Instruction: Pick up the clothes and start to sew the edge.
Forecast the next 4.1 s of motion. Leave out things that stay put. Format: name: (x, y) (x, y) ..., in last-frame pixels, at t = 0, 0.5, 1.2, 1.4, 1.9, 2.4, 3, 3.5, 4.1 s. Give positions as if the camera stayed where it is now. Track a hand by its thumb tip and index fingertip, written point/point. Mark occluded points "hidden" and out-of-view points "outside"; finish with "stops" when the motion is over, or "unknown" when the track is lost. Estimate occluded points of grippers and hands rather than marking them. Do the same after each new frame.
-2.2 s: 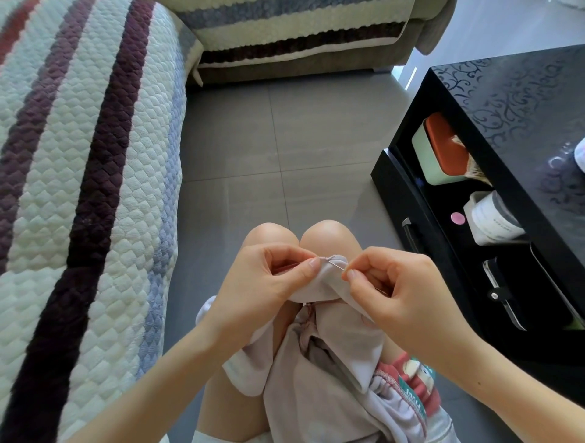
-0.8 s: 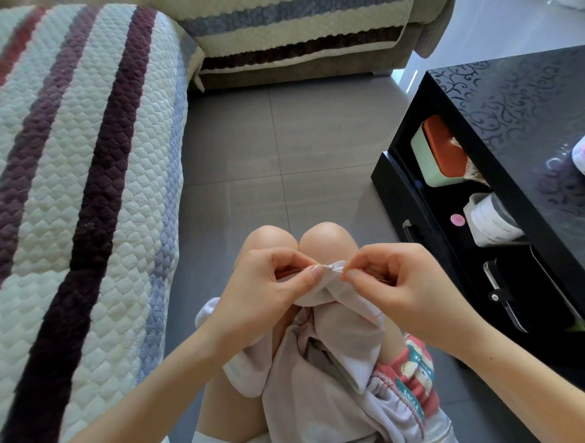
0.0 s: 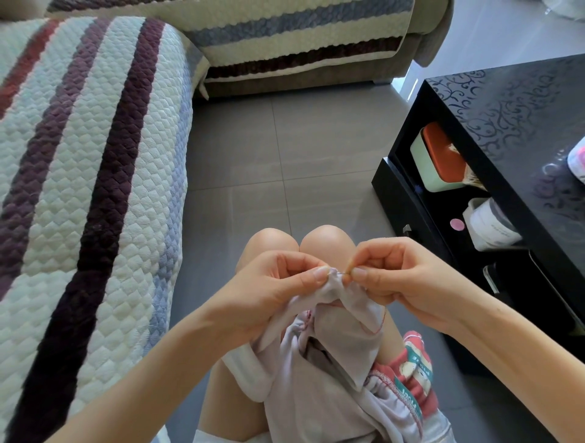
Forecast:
pale lilac garment with pink patterned trim: (324, 364) (326, 361) (328, 369) (322, 363) (317, 348) (315, 350) (315, 361) stops
sewing needle with red thread: (340, 274) (339, 263) (328, 250) (332, 239) (392, 142) (393, 62) (325, 245) (453, 120) (323, 250)
left hand: (329, 269)/(344, 282) (343, 261)/(341, 268) (338, 251)/(343, 256) (341, 243)/(343, 252) (324, 244)/(325, 253) (314, 251)/(316, 260) (317, 253)/(322, 258) (312, 263)/(314, 270) (322, 262)/(329, 268)
right hand: (348, 277)/(346, 283) (344, 266)/(347, 278) (332, 242)/(331, 245) (335, 232)/(329, 239) (373, 154)/(387, 159) (396, 65)/(393, 70) (323, 249)/(329, 252) (465, 115)/(466, 123) (313, 256)/(306, 257)

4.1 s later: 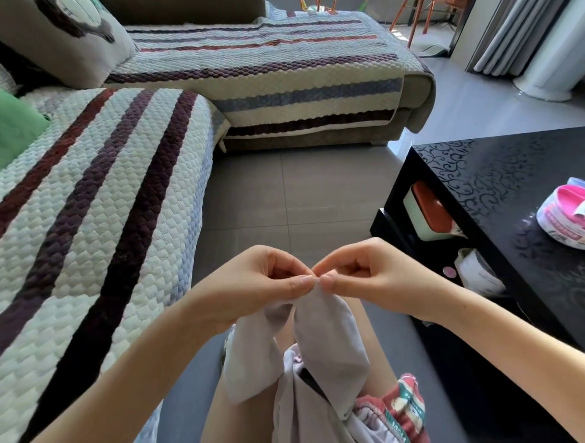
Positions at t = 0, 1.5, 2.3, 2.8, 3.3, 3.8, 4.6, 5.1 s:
sewing needle with red thread: (319, 276) (318, 293) (319, 291) (325, 292) (331, 291) (339, 272) (344, 229) (440, 176)
left hand: (318, 284)/(323, 291) (305, 289)/(308, 295) (318, 288)/(316, 300) (316, 289)/(325, 299) (319, 289)/(325, 301) (328, 278)/(338, 286) (334, 288)/(331, 302) (316, 302)/(324, 310)
right hand: (311, 280)/(306, 282) (330, 296)/(328, 304) (332, 295)/(324, 302) (337, 297)/(331, 301) (339, 286)/(345, 295) (338, 276)/(337, 283) (332, 237)/(335, 244) (430, 177)/(423, 180)

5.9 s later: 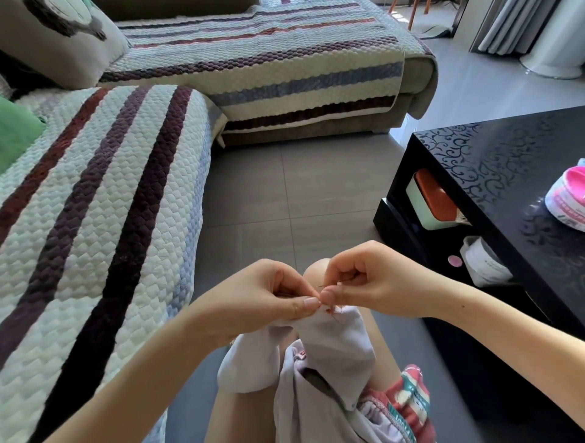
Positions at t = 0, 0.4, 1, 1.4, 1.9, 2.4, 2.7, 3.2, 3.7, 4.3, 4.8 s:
pale lilac garment with pink patterned trim: (315, 375) (313, 372) (311, 378) (310, 377) (310, 384) (314, 376) (313, 372) (315, 374) (316, 378) (314, 378) (289, 348)
sewing needle with red thread: (322, 290) (326, 220) (347, 204) (327, 298) (333, 306) (358, 243) (347, 273) (376, 235) (369, 251) (370, 240) (503, 71)
left hand: (323, 305)/(326, 316) (321, 309)/(327, 321) (316, 318)/(319, 333) (312, 304)/(318, 312) (313, 313)/(327, 322) (323, 309)/(335, 322) (315, 309)/(332, 318) (352, 347)/(343, 334) (341, 336)/(341, 335) (335, 332)/(331, 337) (285, 267)/(273, 275)
right hand: (313, 295)/(326, 300) (327, 224)/(338, 230) (358, 201)/(364, 204) (320, 311)/(324, 320) (325, 319)/(340, 340) (316, 276)/(302, 282) (321, 287)/(317, 313) (324, 284)/(338, 296) (324, 310)/(338, 316) (327, 284)/(316, 279) (478, 91)/(457, 97)

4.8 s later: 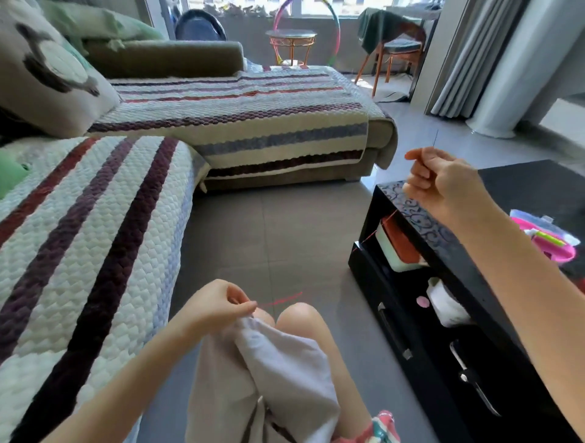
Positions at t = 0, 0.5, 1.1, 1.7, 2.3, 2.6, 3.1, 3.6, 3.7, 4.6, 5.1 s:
pale lilac garment with pink patterned trim: (265, 388) (270, 368) (276, 345) (274, 384) (265, 376) (253, 370) (253, 361) (271, 376) (272, 379) (283, 405) (275, 402)
sewing needle with red thread: (435, 141) outside outside outside (584, 214) outside outside (551, 195) (462, 212) (305, 304) (288, 303)
left hand: (262, 305)/(251, 313) (424, 42)/(417, 66) (308, 313)/(299, 314) (288, 310)/(287, 321) (272, 343)/(260, 342) (255, 344)/(248, 336) (254, 344)/(247, 332) (281, 327)/(271, 321) (284, 324)/(279, 320) (272, 322)/(271, 324) (270, 317)/(271, 334)
right hand: (419, 154)/(403, 159) outside (556, 11)/(545, 2) (567, 180)/(559, 171) (566, 217)/(566, 206) outside outside (531, 207)/(516, 206) (454, 216)/(441, 221) (295, 316)/(308, 326) (270, 316)/(278, 329)

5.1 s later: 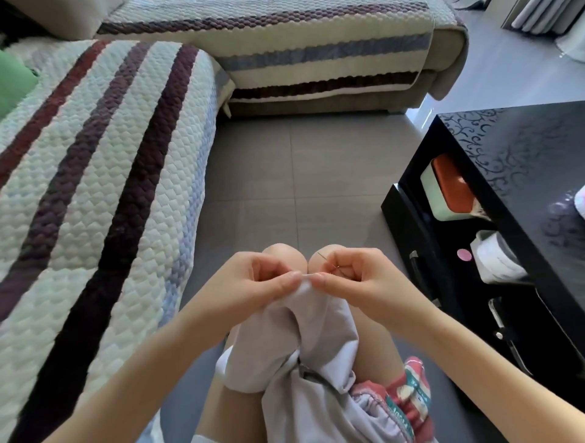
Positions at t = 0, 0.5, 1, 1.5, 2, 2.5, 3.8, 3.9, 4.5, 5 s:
pale lilac garment with pink patterned trim: (306, 365) (300, 359) (300, 355) (301, 355) (303, 356) (304, 359) (306, 366) stops
sewing needle with red thread: (326, 259) (311, 277) (312, 275) (313, 276) (314, 278) (323, 280) (323, 287) (324, 286) (322, 283) (327, 278)
left hand: (304, 273)/(303, 290) (295, 269)/(302, 283) (294, 268)/(304, 280) (298, 269)/(303, 282) (308, 273)/(308, 287) (305, 274)/(313, 286) (312, 286)/(317, 301) (311, 285)/(318, 300) (321, 282)/(326, 296) (340, 279)/(342, 288)
right hand: (306, 273)/(311, 286) (328, 284)/(328, 296) (330, 281)/(325, 290) (331, 282)/(328, 291) (329, 284)/(321, 291) (337, 286)/(330, 291) (341, 294)/(332, 293) (341, 295)/(334, 294) (328, 288)/(334, 291) (335, 272)/(331, 266)

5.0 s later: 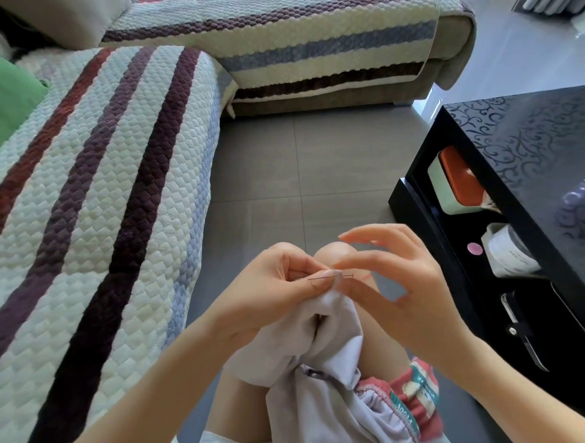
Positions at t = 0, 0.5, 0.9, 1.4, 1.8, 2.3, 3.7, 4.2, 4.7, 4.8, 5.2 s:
pale lilac garment with pink patterned trim: (313, 365) (316, 378) (310, 371) (311, 365) (310, 369) (307, 357) (306, 373) (306, 364) (319, 363) (320, 362) (319, 348)
sewing needle with red thread: (329, 277) (326, 272) (476, 139) (318, 273) (343, 259) (328, 285) hidden hidden hidden hidden (363, 260)
left hand: (343, 278)/(345, 287) (345, 276)/(328, 300) (309, 293)/(311, 299) (312, 291)/(313, 300) (309, 288)/(314, 294) (289, 280)/(290, 282) (314, 287)/(317, 298) (311, 282)/(300, 288) (337, 284)/(336, 289) (330, 280)/(329, 288) (316, 260)/(323, 267)
right hand: (336, 271)/(333, 265) (332, 264)/(323, 270) (473, 147)/(465, 146) (322, 271)/(317, 269) (348, 261)/(332, 259) (323, 287)/(322, 286) (311, 289)/(318, 292) (350, 285)/(360, 287) (332, 282)/(345, 290) (329, 281)/(341, 290) (365, 260)/(367, 270)

